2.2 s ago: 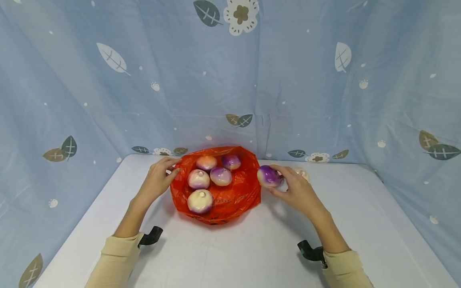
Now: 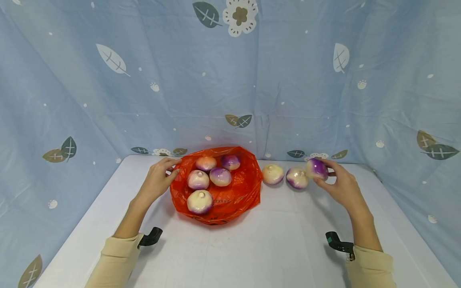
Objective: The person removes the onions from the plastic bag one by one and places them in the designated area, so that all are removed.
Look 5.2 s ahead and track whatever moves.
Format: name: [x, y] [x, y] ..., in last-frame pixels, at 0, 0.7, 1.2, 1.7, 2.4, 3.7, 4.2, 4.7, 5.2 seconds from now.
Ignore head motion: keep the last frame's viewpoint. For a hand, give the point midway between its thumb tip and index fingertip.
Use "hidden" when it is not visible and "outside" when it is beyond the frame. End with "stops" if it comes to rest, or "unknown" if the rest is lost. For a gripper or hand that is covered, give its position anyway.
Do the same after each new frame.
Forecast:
purple and white onion: [317, 170] [321, 174] [319, 177] [319, 179] hidden [320, 180] stops

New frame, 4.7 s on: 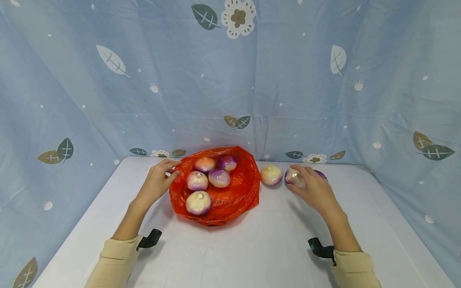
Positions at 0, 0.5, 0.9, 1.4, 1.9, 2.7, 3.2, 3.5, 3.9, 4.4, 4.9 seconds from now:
right hand: [290, 177] [274, 183] [262, 183] [248, 183] [238, 180] [225, 178] [219, 178] stops

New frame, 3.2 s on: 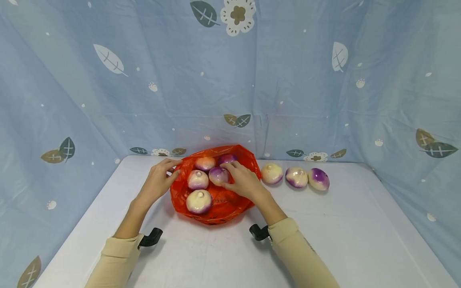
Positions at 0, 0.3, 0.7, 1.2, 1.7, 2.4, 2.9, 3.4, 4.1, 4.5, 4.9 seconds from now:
purple and white onion: [219, 176] [219, 176] [219, 177] [219, 177] [220, 177] [223, 179] [225, 181] [231, 179] [242, 174] [249, 172] [261, 170]
right hand: [219, 177] [218, 178] [217, 179] [216, 178] [216, 179] [219, 181] [222, 183] [228, 181] [240, 175] [247, 174] [260, 173]

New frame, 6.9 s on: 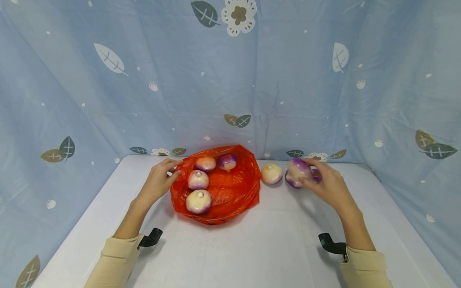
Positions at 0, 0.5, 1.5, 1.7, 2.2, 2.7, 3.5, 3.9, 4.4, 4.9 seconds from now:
purple and white onion: [299, 170] [313, 168] [340, 170] [341, 173] [341, 180] [340, 183] stops
right hand: [303, 172] [314, 170] [342, 171] [344, 174] [344, 180] [342, 183] [341, 183] [341, 182] [341, 179] [333, 174]

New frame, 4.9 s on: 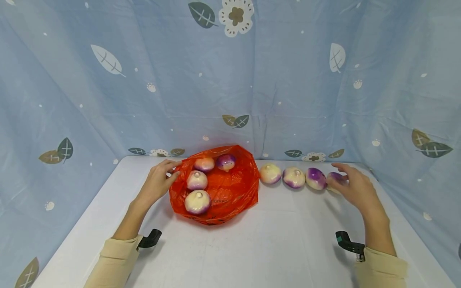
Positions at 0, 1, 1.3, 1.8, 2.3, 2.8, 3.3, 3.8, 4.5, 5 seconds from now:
right hand: [331, 174] [303, 175] [294, 178] [280, 183] [264, 188] [248, 190] [229, 190] [214, 193] [201, 201] [194, 204]

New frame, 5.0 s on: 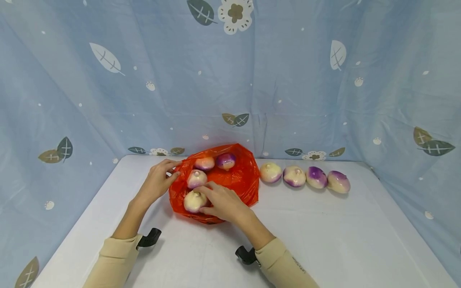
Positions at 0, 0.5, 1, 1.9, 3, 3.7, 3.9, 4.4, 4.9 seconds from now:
white onion with purple base: [196, 201] [196, 201] [196, 201] [207, 196] [235, 183] [252, 182] [257, 183] [265, 183] [269, 188]
right hand: [194, 203] [194, 204] [193, 204] [204, 200] [234, 188] [253, 186] [258, 186] [266, 188] [270, 192]

